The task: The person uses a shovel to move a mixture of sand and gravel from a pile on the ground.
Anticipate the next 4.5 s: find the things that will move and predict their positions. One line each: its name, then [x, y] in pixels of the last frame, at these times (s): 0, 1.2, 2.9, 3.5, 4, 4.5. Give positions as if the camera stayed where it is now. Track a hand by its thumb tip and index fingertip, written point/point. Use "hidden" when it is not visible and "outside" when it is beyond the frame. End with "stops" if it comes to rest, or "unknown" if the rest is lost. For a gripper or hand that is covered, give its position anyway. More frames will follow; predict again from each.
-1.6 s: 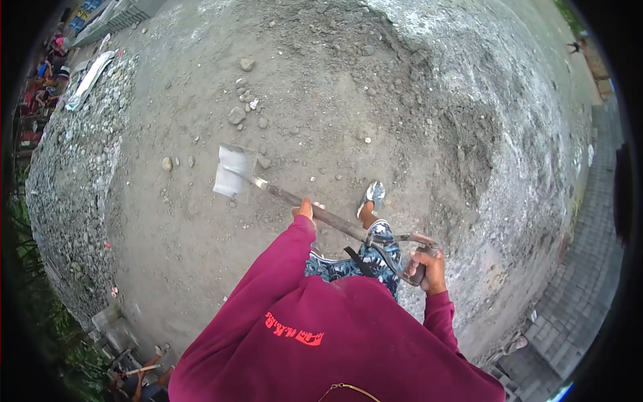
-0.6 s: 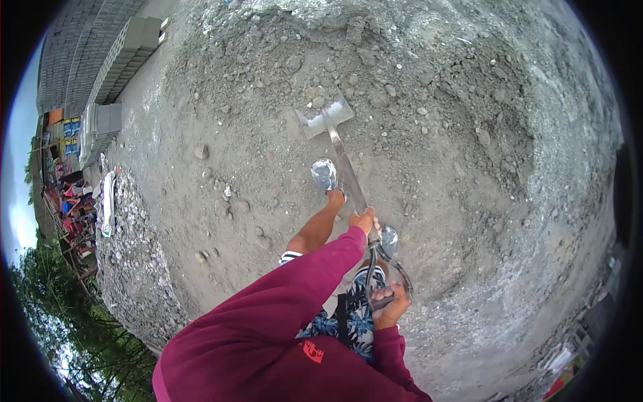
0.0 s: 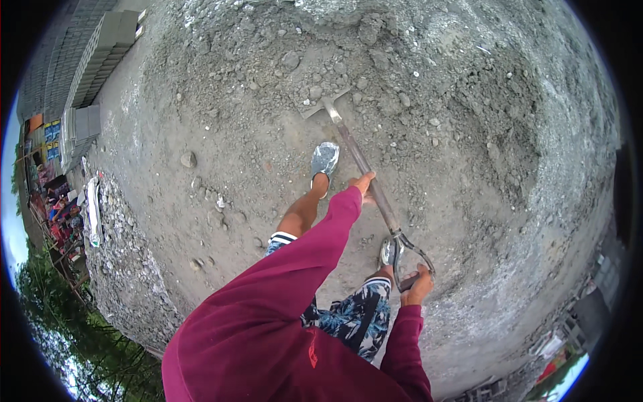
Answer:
metal shovel with D-handle: [366, 173] [341, 309] [362, 277] [324, 175] [325, 119] [324, 130]
left hand: [373, 171]/[372, 177] [343, 288]/[349, 288] [382, 276]/[383, 277] [359, 196]/[359, 202] [349, 130]/[346, 141] [311, 103]/[311, 107]
right hand: [422, 264]/[421, 267] [494, 360]/[492, 354] [415, 360]/[413, 364] [391, 261]/[395, 241] [405, 169]/[406, 175] [412, 192]/[411, 197]

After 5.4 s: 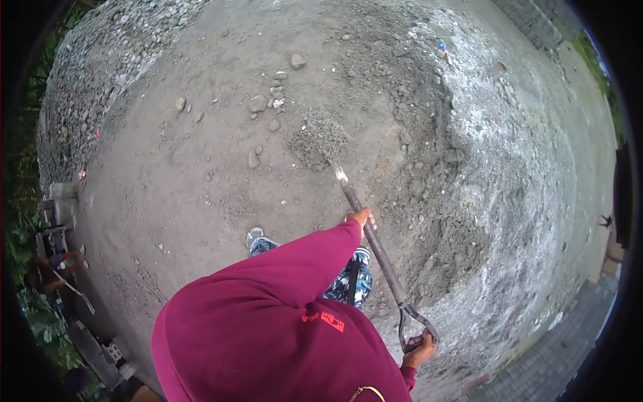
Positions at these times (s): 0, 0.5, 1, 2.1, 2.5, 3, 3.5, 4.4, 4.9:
metal shovel with D-handle: [370, 233] [129, 275] [183, 266] [347, 182] [366, 130] [370, 104] [369, 106] [370, 118] [366, 146]
left hand: [367, 207]/[367, 211] [128, 263]/[133, 262] [207, 242]/[215, 243] [349, 189]/[343, 193] [364, 146]/[359, 148] [368, 129]/[366, 131] [367, 122]/[364, 124] [374, 115]/[370, 115] [365, 133]/[363, 137]
right hand: [425, 330]/[424, 331] [148, 270]/[150, 254] [155, 248]/[162, 237] [350, 269]/[348, 269] [365, 178]/[364, 181] [375, 156]/[373, 158] [375, 146]/[376, 147] [379, 189]/[376, 191] [411, 243]/[411, 246]

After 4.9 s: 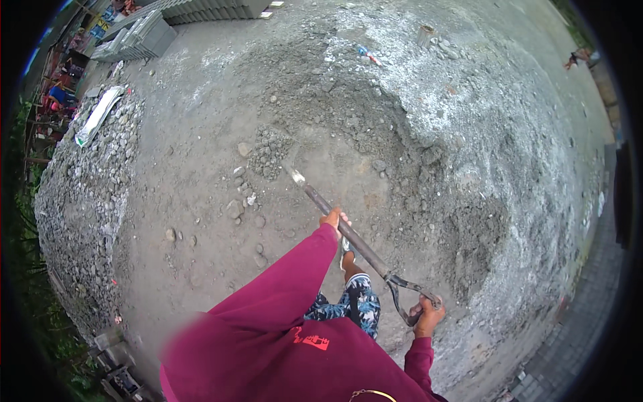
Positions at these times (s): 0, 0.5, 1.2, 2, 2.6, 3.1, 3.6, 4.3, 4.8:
metal shovel with D-handle: [344, 228] [212, 359] [277, 292] [371, 114] [362, 121] [358, 111] [359, 79] [333, 65] [331, 78]
left hand: [338, 207]/[338, 212] [196, 348]/[199, 349] [272, 261]/[275, 262] [379, 131]/[380, 132] [374, 132]/[376, 135] [362, 115]/[365, 118] [370, 93]/[372, 97] [346, 81]/[348, 84] [342, 92]/[343, 95]
right hand: [423, 296]/[424, 298] [228, 366]/[230, 359] [339, 348]/[339, 336] [407, 129]/[413, 129] [403, 132]/[407, 129] [391, 121]/[397, 118] [405, 65]/[409, 67] [366, 56]/[374, 58] [359, 76]/[366, 74]

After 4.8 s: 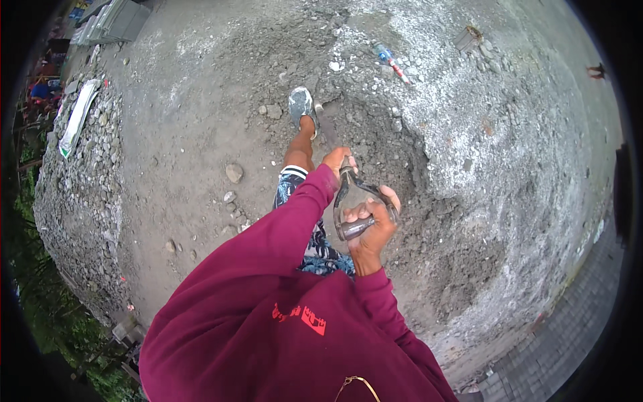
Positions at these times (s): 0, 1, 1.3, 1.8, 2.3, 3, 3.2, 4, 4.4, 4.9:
metal shovel with D-handle: [340, 156] [348, 164] [365, 205] [338, 297] [202, 388] [245, 340] [247, 323] [291, 233] [293, 214] [301, 235]
left hand: [354, 156]/[355, 158] [342, 142]/[340, 144] [355, 177]/[354, 180] [326, 276]/[329, 277] [200, 382]/[203, 378] [253, 315]/[259, 314] [243, 298]/[248, 293] [300, 220]/[298, 221] [302, 194]/[300, 195] [304, 202]/[302, 203]
right hand: [379, 208]/[391, 195] [407, 235]/[406, 239] [434, 284]/[432, 287] [436, 354]/[435, 358] [195, 387]/[193, 377] [284, 401]/[290, 393] [302, 394]/[306, 387] [294, 322]/[292, 324] [299, 289]/[297, 289] [324, 309]/[324, 309]

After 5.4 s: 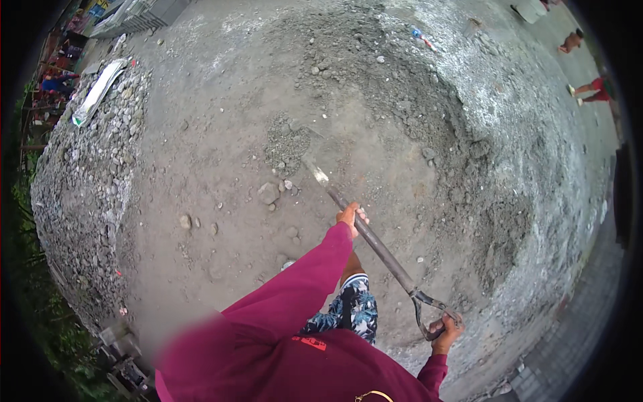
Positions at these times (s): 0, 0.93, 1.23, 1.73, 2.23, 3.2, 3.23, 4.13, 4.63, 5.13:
metal shovel with D-handle: [361, 225] [218, 360] [232, 307] [304, 169] [329, 129] [356, 163] [357, 169] outside outside [313, 401]
left hand: [355, 204]/[354, 208] [241, 348]/[239, 347] [233, 281]/[230, 278] [306, 154]/[303, 159] [335, 124]/[333, 126] [355, 141]/[352, 145] [359, 151]/[356, 155] outside/[223, 400] [315, 379]/[314, 378] [307, 371]/[307, 369]
right hand: [447, 313]/[447, 315] [188, 371]/[185, 361] [257, 346]/[255, 328] [371, 293]/[370, 294] [349, 204]/[344, 207] [424, 271]/[422, 275] [433, 281]/[430, 286] outside outside outside

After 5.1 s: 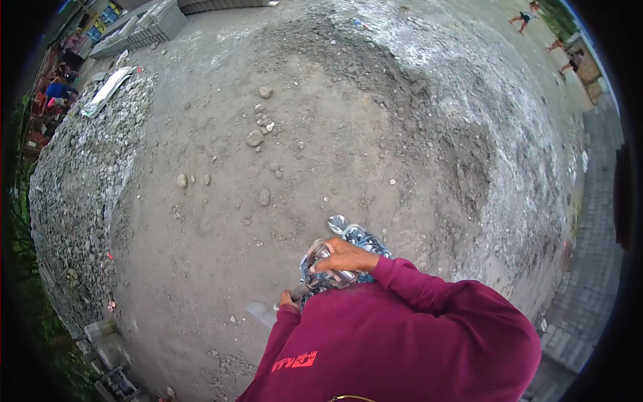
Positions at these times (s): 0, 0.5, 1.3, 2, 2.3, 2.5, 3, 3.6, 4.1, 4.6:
metal shovel with D-handle: [296, 298] [346, 223] [398, 107] [391, 36] [390, 26] [386, 30] [382, 26] [384, 27] [384, 29] [381, 33]
left hand: [292, 289]/[291, 289] [325, 209]/[326, 214] [395, 113]/[394, 120] [393, 52]/[393, 53] [396, 40]/[396, 43] [388, 43]/[388, 45] [383, 41]/[383, 42] [383, 38]/[384, 40] [385, 45]/[386, 47] [383, 48]/[383, 51]
right hand: [315, 268]/[320, 266] [416, 245]/[414, 233] [462, 143]/[455, 141] [423, 36]/[421, 37] [429, 22]/[429, 24] [413, 25]/[415, 29] [407, 22]/[409, 25] [408, 23]/[409, 24] [415, 21]/[416, 22] [412, 26]/[412, 29]

